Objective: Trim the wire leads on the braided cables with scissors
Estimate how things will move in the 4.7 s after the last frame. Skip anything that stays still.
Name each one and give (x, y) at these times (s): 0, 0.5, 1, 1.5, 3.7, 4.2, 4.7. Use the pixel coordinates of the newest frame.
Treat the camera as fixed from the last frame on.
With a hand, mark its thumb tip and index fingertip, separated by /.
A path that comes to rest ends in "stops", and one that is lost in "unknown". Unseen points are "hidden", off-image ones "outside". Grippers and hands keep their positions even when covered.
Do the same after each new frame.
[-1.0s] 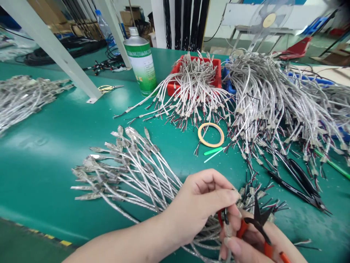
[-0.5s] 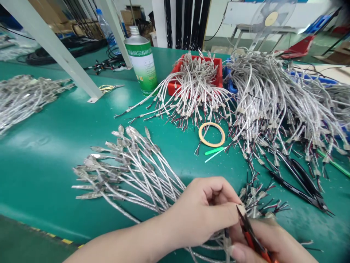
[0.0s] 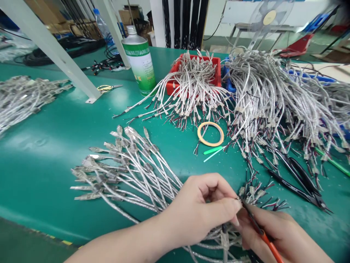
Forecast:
left hand: (252, 207)/(236, 207) (242, 204)/(234, 208) (240, 202)/(231, 205) (244, 205)/(232, 206) (247, 214)/(234, 212) (245, 211)/(233, 211) (247, 209)/(233, 210)

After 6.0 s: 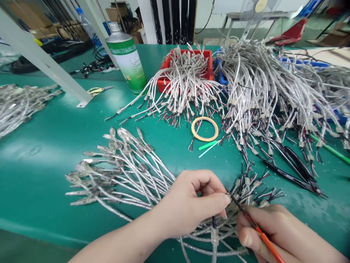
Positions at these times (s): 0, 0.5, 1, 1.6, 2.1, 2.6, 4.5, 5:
orange-handled scissors: (255, 226) (254, 225) (254, 226) (255, 226) (254, 226) (254, 226) hidden (262, 204)
silver braided cable with wire leads: (215, 236) (214, 236) (214, 236) (213, 238) (213, 237) (213, 238) (230, 223) (231, 214)
left hand: (233, 201)/(224, 203) (232, 200)/(224, 205) (232, 201)/(224, 205) (232, 200)/(225, 203) (232, 200)/(224, 203) (233, 202)/(223, 203) (245, 190)/(230, 189) (245, 201)/(228, 201)
right hand: (235, 235)/(252, 252) (241, 236)/(255, 254) (241, 236)/(252, 256) (238, 238)/(253, 252) (237, 232)/(250, 251) (226, 231)/(250, 249) unknown

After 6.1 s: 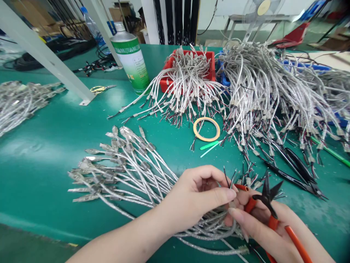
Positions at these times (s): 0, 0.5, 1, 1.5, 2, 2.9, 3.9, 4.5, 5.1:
orange-handled scissors: (264, 205) (262, 204) (262, 205) (263, 204) (266, 203) (265, 204) (267, 205) (272, 205) (271, 203)
left hand: (249, 191)/(230, 194) (231, 174)/(228, 177) (244, 194)/(241, 196) (252, 195)/(234, 186) (252, 192)/(227, 187) (252, 206)/(225, 188) (254, 206)/(228, 189) (255, 198)/(238, 195) (258, 200)/(244, 205)
right hand: (227, 206)/(230, 223) (226, 205)/(230, 221) (227, 204)/(231, 221) (229, 205)/(233, 223) (224, 201)/(237, 221) (228, 205)/(234, 224) (231, 208)/(232, 219) (233, 209)/(235, 211) (234, 204)/(238, 215)

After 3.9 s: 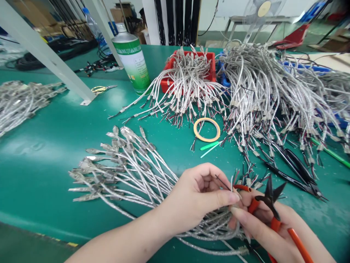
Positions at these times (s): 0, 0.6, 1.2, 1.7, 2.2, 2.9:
orange-handled scissors: (267, 206) (272, 205) (271, 204) (268, 199) stops
left hand: (254, 206)/(229, 190) (255, 199)/(238, 195) (259, 201)/(245, 205) (244, 191)/(226, 196) (250, 193)/(237, 198) (251, 197)/(234, 203)
right hand: (231, 208)/(232, 219) (233, 209)/(236, 212) (234, 204)/(238, 216) (231, 196)/(231, 207) (230, 198)/(228, 208) (230, 202)/(233, 213)

